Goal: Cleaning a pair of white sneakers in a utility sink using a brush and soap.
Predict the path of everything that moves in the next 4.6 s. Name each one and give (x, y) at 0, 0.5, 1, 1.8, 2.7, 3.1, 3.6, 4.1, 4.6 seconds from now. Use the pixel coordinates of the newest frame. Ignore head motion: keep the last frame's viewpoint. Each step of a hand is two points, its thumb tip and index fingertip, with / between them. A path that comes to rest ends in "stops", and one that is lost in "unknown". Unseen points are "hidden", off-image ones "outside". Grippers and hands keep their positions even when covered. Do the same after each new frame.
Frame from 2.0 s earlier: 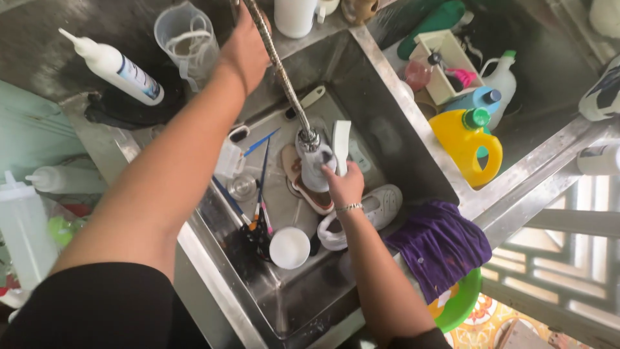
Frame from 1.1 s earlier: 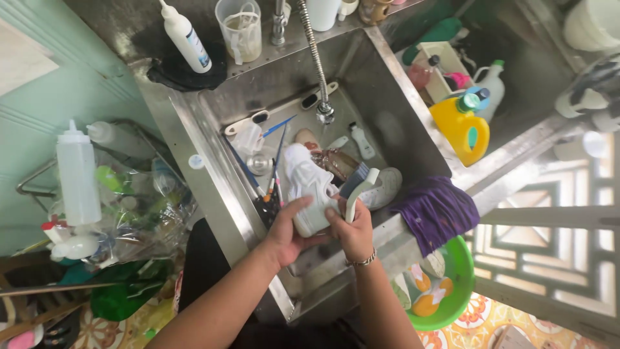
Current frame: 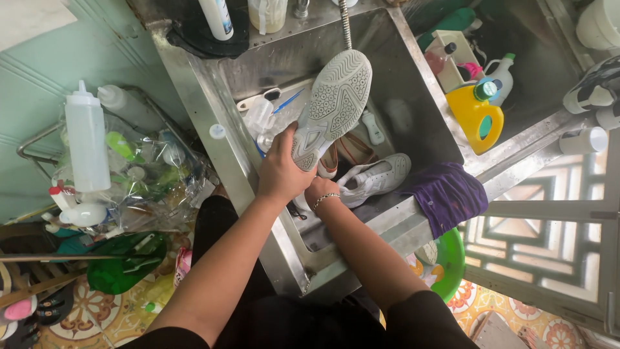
white sneaker: (331, 109) (327, 107) (326, 108) (325, 109) (347, 271) stops
white scrub brush: hidden hidden hidden (323, 184) (380, 238) (364, 253) (368, 243) (389, 231) (356, 256)
left hand: (316, 156)/(295, 122) (316, 157)/(293, 121) (315, 157)/(291, 123) (318, 162)/(288, 129) (321, 306)/(324, 263) (322, 311)/(325, 267) (321, 309)/(324, 265) (320, 309)/(325, 265) (315, 313)/(322, 265)
right hand: (310, 188)/(311, 183) (295, 183)/(295, 164) (304, 186)/(305, 172) (330, 191)/(332, 188) (399, 263)/(391, 237) (377, 272)/(375, 253) (372, 269)/(370, 254) (382, 260)/(382, 246) (378, 263)/(378, 249)

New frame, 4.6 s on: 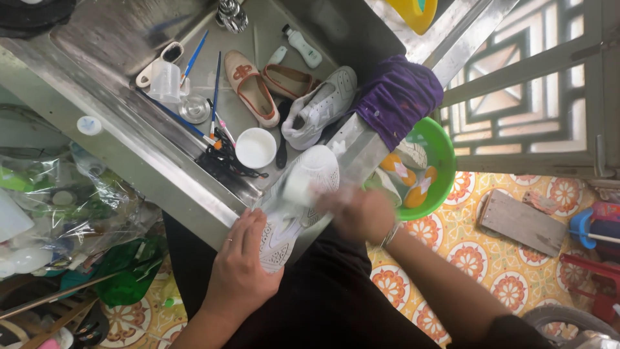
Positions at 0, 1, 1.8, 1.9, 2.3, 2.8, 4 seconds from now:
white scrub brush: (305, 191) (315, 150) (339, 159) (310, 194) (323, 190) (305, 215) (334, 199)
right hand: (331, 188)/(325, 174) (332, 177)/(320, 162) (342, 192)/(336, 173) (337, 200)/(330, 183) (344, 200)/(335, 187) (347, 213)/(339, 207) (349, 219)/(340, 201)

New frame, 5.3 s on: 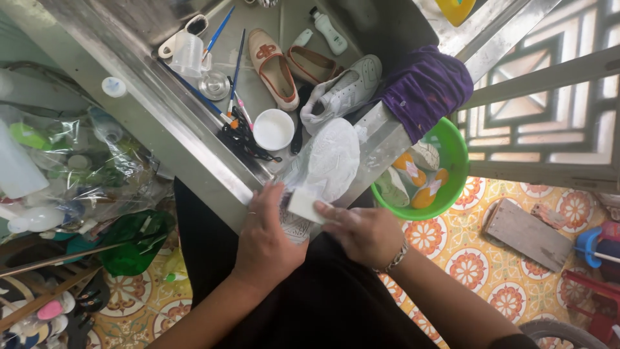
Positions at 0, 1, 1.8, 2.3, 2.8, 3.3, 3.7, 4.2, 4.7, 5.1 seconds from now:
white sneaker: (320, 174) (316, 167) (318, 168) (321, 168) (322, 161) (316, 162) (312, 163) (316, 160) (311, 166) (313, 168)
white scrub brush: (308, 207) (313, 196) (328, 199) (346, 191) (312, 223) (316, 207) (305, 192) (290, 222) (294, 210) (304, 205)
left hand: (307, 228)/(279, 185) (313, 227)/(284, 182) (314, 225)/(282, 179) (313, 221)/(288, 183) (314, 219)/(290, 180) (312, 215)/(287, 182) (312, 216)/(283, 177) (316, 219)/(285, 180) (312, 223)/(283, 179) (311, 225)/(282, 179)
right hand: (345, 206)/(343, 198) (333, 217)/(326, 197) (343, 223)/(336, 205) (353, 217)/(343, 195) (347, 229)/(335, 208) (337, 222)/(332, 202) (329, 206)/(319, 186) (329, 211)/(314, 196) (325, 214)/(310, 199) (329, 212)/(317, 198)

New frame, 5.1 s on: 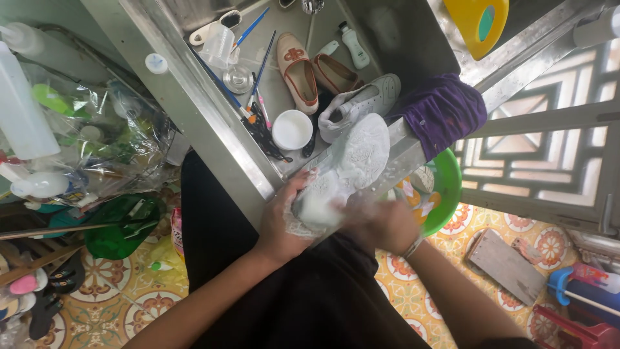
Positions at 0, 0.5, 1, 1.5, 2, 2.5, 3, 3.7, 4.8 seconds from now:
white sneaker: (341, 172) (344, 171) (342, 175) (344, 181) (343, 176) (256, 192) (260, 181) (285, 185) (311, 169)
white scrub brush: (324, 206) (310, 225) (371, 162) (403, 150) (362, 168) (315, 127) (320, 111) (319, 171) (342, 190)
left hand: (329, 226)/(310, 177) (332, 227)/(309, 181) (329, 228)/(312, 188) (324, 231)/(311, 194) (322, 234)/(310, 194) (256, 264)/(250, 229) (260, 260)/(242, 224) (284, 238)/(255, 175) (317, 232)/(307, 159)
right hand: (347, 216)/(339, 201) (346, 224)/(340, 209) (376, 194)/(374, 175) (391, 179)/(395, 159) (376, 190)/(382, 169) (331, 137)/(329, 134) (337, 125)/(332, 117) (333, 189)/(329, 166) (340, 216)/(340, 195)

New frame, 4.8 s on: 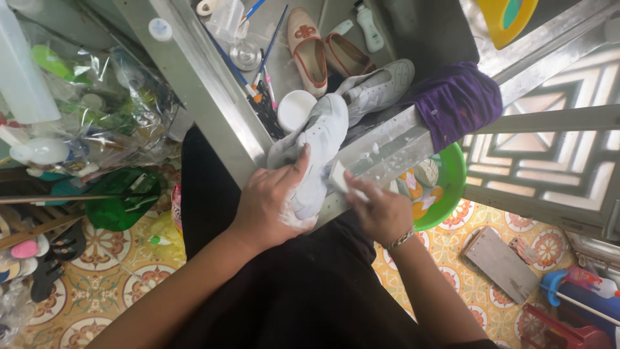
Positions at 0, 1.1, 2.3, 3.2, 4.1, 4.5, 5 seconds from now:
white sneaker: (312, 157) (300, 202) (286, 201) (284, 203) (265, 180) (239, 177) (286, 179)
white scrub brush: (342, 180) (352, 170) (349, 146) (352, 155) (357, 161) (347, 167) (401, 204)
left hand: (314, 221)/(309, 146) (287, 270)/(305, 178) (252, 285)/(267, 241) (241, 283)/(258, 239) (210, 227)/(249, 172) (327, 193)/(319, 149) (365, 218)/(373, 182)
right hand: (338, 207)/(340, 186) (345, 202)/(350, 179) (349, 181)/(347, 155) (349, 185)/(349, 162) (355, 182)/(361, 161) (350, 190)/(355, 166) (395, 226)/(414, 194)

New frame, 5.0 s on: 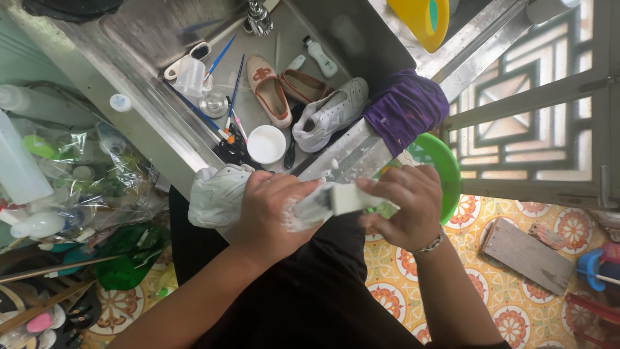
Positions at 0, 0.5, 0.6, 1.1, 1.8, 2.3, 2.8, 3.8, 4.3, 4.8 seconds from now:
white sneaker: (242, 199) (237, 202) (237, 201) (247, 201) (275, 186) (260, 198) (251, 201) (235, 199) (240, 205) (233, 203)
white scrub brush: (351, 198) (316, 230) (349, 181) (327, 222) (320, 188) (281, 237) (294, 191) (275, 212) (298, 156) (276, 196)
left hand: (324, 219)/(321, 184) (324, 222)/(318, 194) (325, 225)/(318, 199) (334, 225)/(327, 198) (298, 223)/(291, 191) (270, 248)/(258, 223) (254, 259)/(243, 237) (226, 249)/(219, 226) (227, 254)/(218, 237) (228, 254)/(215, 237)
right hand: (351, 219)/(360, 187) (352, 184)/(357, 185) (371, 171)/(375, 173) (367, 180)/(372, 184) (343, 170)/(344, 174) (299, 200)/(303, 200) (301, 186)/(306, 185) (295, 178)/(300, 178) (305, 146)/(318, 152) (291, 163)/(301, 164)

